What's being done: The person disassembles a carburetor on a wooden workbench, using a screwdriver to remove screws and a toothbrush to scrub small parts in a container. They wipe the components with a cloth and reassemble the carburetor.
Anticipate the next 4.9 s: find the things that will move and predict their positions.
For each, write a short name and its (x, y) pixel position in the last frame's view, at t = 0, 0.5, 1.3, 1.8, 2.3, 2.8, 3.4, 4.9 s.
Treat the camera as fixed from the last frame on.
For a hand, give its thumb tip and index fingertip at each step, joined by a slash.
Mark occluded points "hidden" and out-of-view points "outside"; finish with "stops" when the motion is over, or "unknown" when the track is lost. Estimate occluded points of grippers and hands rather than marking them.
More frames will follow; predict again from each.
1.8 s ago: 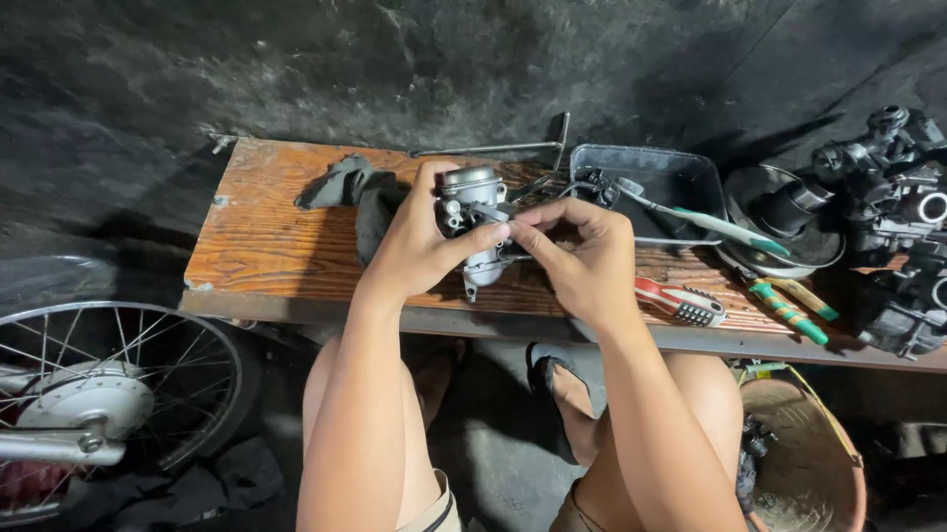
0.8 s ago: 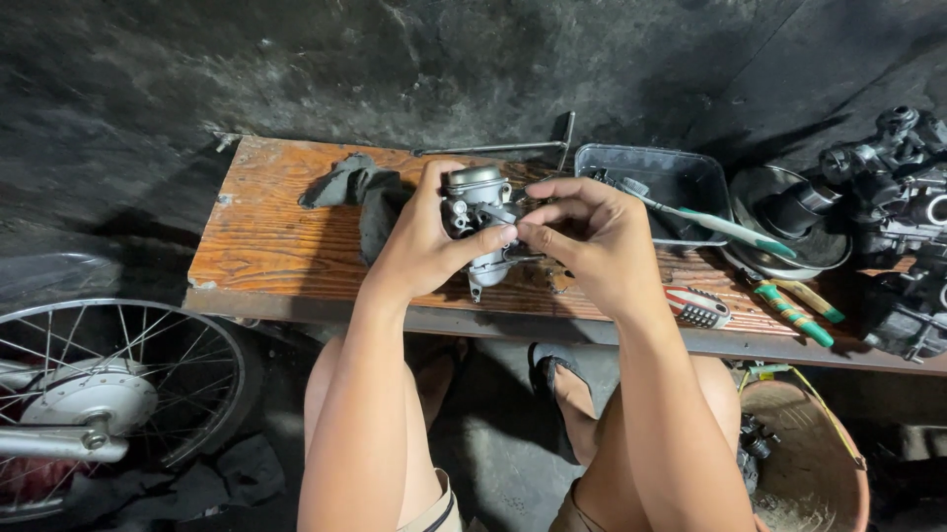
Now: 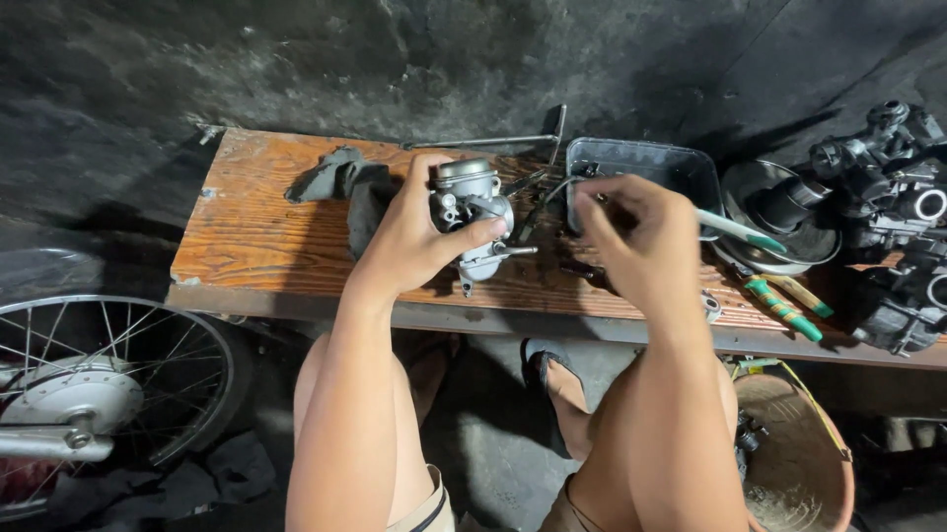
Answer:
silver carburetor: (472, 214) (473, 215) (483, 217) (491, 219) (476, 216) (467, 213) stops
left hand: (513, 231)/(466, 173) (513, 233)/(466, 177) (522, 242)/(468, 170) (526, 250)/(472, 174) (517, 236)/(463, 171) (500, 232)/(456, 171) stops
right hand: (584, 203)/(574, 194) (570, 249)/(573, 243) (567, 245)/(559, 236) (568, 249)/(562, 237) (558, 249)/(555, 241) (555, 233)/(542, 199) (538, 235)/(536, 225) (552, 283)/(545, 269)

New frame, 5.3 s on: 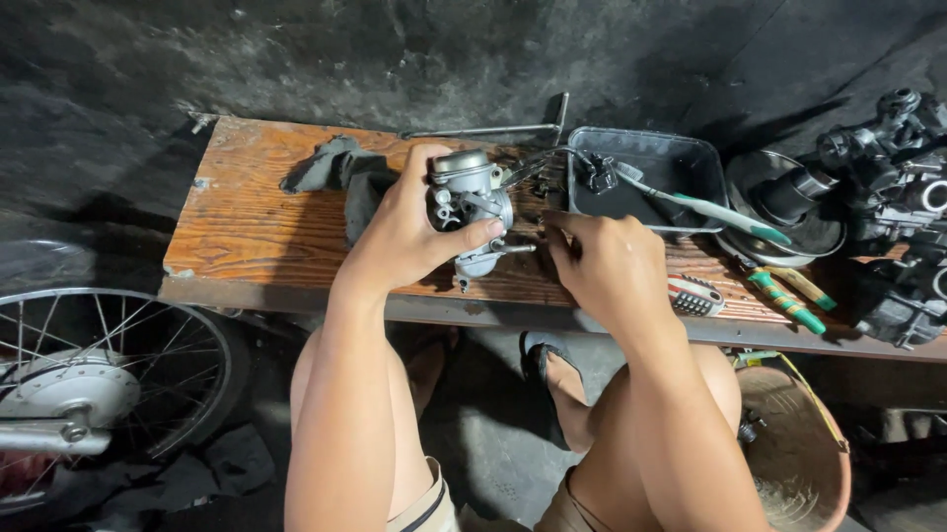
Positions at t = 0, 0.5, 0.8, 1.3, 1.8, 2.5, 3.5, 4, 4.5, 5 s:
stars-and-stripes screwdriver: (690, 294) (690, 294) (690, 294) (690, 294) (690, 294) (690, 294) (666, 267) (653, 262) (629, 261) (634, 263)
small metal screw: hidden hidden (547, 226) (545, 233) (507, 231) hidden hidden hidden hidden hidden
left hand: (500, 230)/(456, 164) (502, 230)/(457, 161) (506, 231)/(459, 159) (509, 233)/(462, 160) (525, 251)/(473, 166) (529, 244)/(471, 171) (504, 220)/(461, 165) (505, 236)/(470, 153) (515, 242)/(477, 154) (521, 245)/(482, 157)
right hand: (558, 236)/(550, 227) (536, 212)/(532, 202) (563, 220)/(546, 217) (558, 232)/(550, 223) (525, 223)/(509, 218) (511, 211)/(492, 180) (666, 283)/(664, 255) (644, 277)/(642, 246) (623, 272)/(621, 244) (634, 270)/(629, 244)

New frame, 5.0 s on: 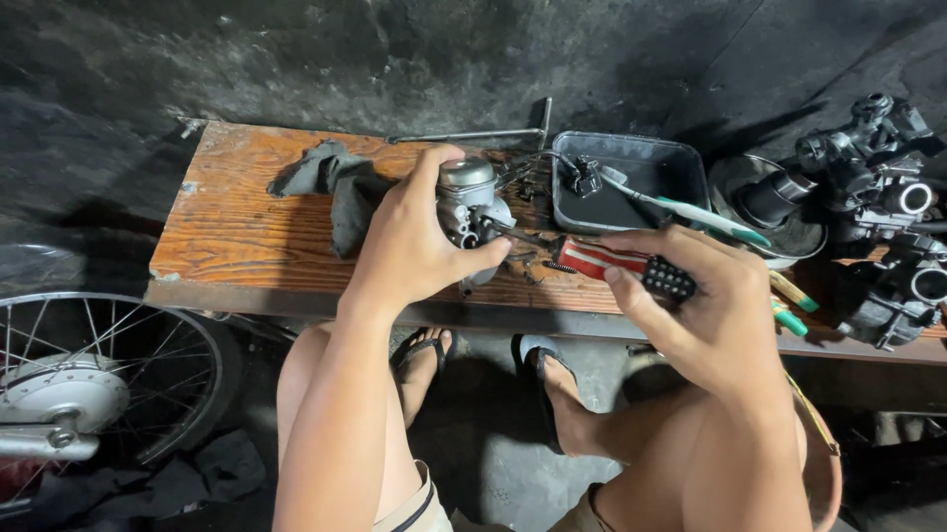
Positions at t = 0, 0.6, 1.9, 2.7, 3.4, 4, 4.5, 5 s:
silver carburetor: (471, 213) (465, 203) (494, 202) stops
left hand: (505, 247)/(466, 160) (504, 235)/(439, 155) (526, 236)/(470, 151) (526, 233)/(471, 151) (526, 233)/(470, 150) (529, 236)/(474, 152) stops
right hand: (612, 271)/(609, 246) (591, 274)/(598, 245) (590, 272)/(601, 235) (604, 253)/(604, 235) (604, 247)/(603, 263) (589, 275)/(612, 252) (607, 242)/(627, 288) (583, 291)/(603, 241)

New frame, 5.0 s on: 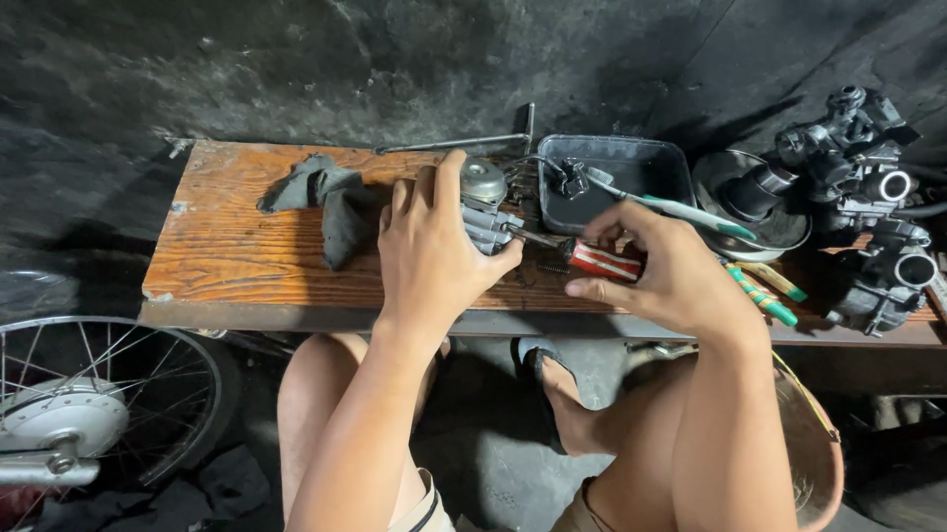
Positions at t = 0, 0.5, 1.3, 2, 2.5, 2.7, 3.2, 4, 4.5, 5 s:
silver carburetor: (484, 208) (485, 207) (484, 207) (484, 208) (484, 206) (484, 206) (484, 206) (479, 207) (454, 210) (444, 212)
stars-and-stripes screwdriver: (599, 260) (593, 253) (596, 250) (594, 248) (600, 256) (600, 250) (601, 253) (601, 256) (601, 232) (591, 259)
left hand: (517, 241)/(462, 160) (517, 243)/(461, 162) (518, 240)/(462, 159) (517, 240)/(462, 160) (517, 241)/(461, 161) (519, 241)/(463, 160) (518, 241)/(461, 161) (515, 242)/(458, 162) (495, 254)/(438, 161) (480, 254)/(431, 157)
right hand: (572, 292)/(589, 241) (580, 265)/(584, 263) (585, 257)/(584, 259) (585, 254)/(588, 262) (573, 288)/(595, 236) (583, 259)/(589, 254) (579, 272)/(585, 239) (574, 273)/(584, 252) (575, 240)/(586, 234) (570, 275)/(580, 253)

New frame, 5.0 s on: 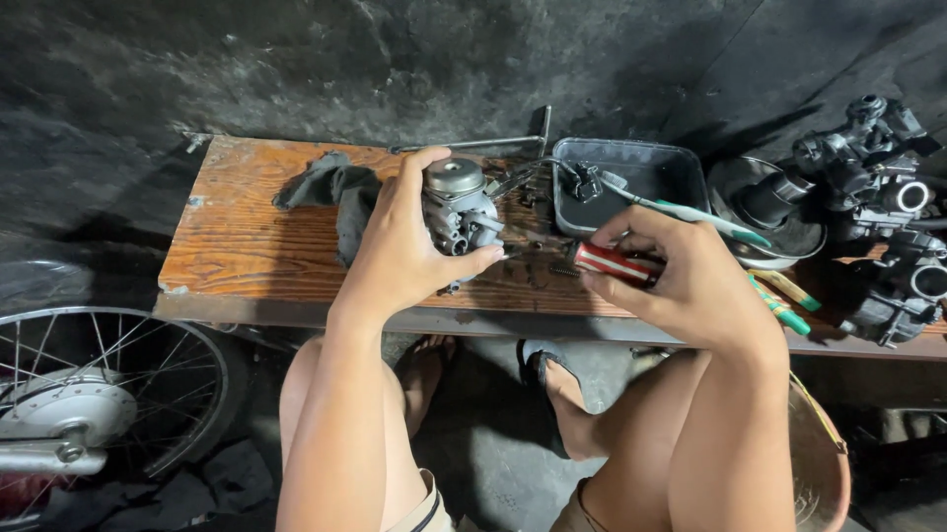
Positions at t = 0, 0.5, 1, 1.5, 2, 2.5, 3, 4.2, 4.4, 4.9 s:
silver carburetor: (460, 211) (459, 210) (464, 213) (466, 213) (445, 207) (439, 206) (442, 207) stops
stars-and-stripes screwdriver: (607, 262) (599, 262) (596, 265) (597, 263) (602, 235) (599, 229) (590, 242) (598, 241) (597, 245) (600, 237)
left hand: (495, 254)/(449, 157) (492, 252)/(445, 158) (500, 255)/(450, 159) (504, 251)/(451, 160) (480, 236)/(428, 158) (480, 230)/(424, 159) (485, 232)/(426, 159) (487, 239)/(429, 160) (485, 242)/(430, 158) (494, 239)/(431, 159)
right hand: (585, 277)/(595, 255) (580, 278)/(581, 258) (580, 273)/(583, 252) (587, 271)/(586, 252) (599, 234)/(621, 221) (604, 224)/(623, 216) (591, 251)/(610, 233) (649, 253)/(651, 216) (643, 278)/(660, 214) (666, 249)/(668, 213)

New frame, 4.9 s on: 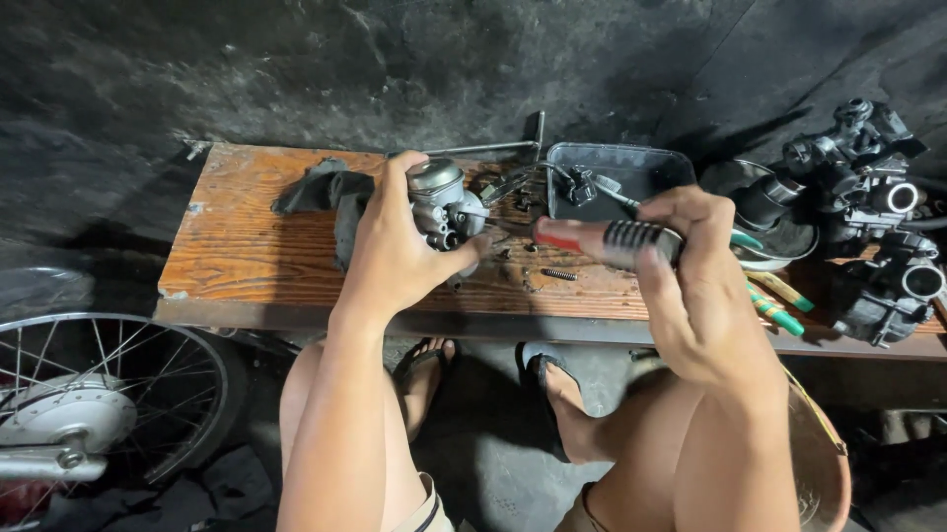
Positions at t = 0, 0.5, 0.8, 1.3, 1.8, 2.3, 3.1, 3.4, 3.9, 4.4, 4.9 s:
stars-and-stripes screwdriver: (592, 239) (593, 241) (589, 243) (585, 241) (584, 252) (622, 239) (640, 275) (636, 271) (608, 266) stops
dark gray cloth: (331, 194) (331, 194) (331, 194) (331, 194) (331, 194) (331, 194) (331, 194) (331, 194) (331, 194) (321, 169) (503, 260)
left hand: (489, 242)/(427, 164) (486, 242)/(427, 164) (483, 244)/(428, 164) (484, 239)/(428, 160) (487, 241)/(429, 161) (484, 244)/(425, 161) (495, 269)/(447, 165) (494, 273)/(447, 163) (385, 171)/(384, 136) (315, 166)/(302, 149) (487, 262)/(476, 238)
right hand: (656, 251)/(659, 215) (649, 255)/(636, 204) (629, 272)/(643, 212) (627, 251)/(624, 217) (602, 275)/(611, 231) (657, 249)/(659, 224) (673, 299)/(670, 271) (675, 297)/(665, 254) (615, 263)/(621, 239) (549, 231)/(541, 213) (518, 241)/(523, 226)

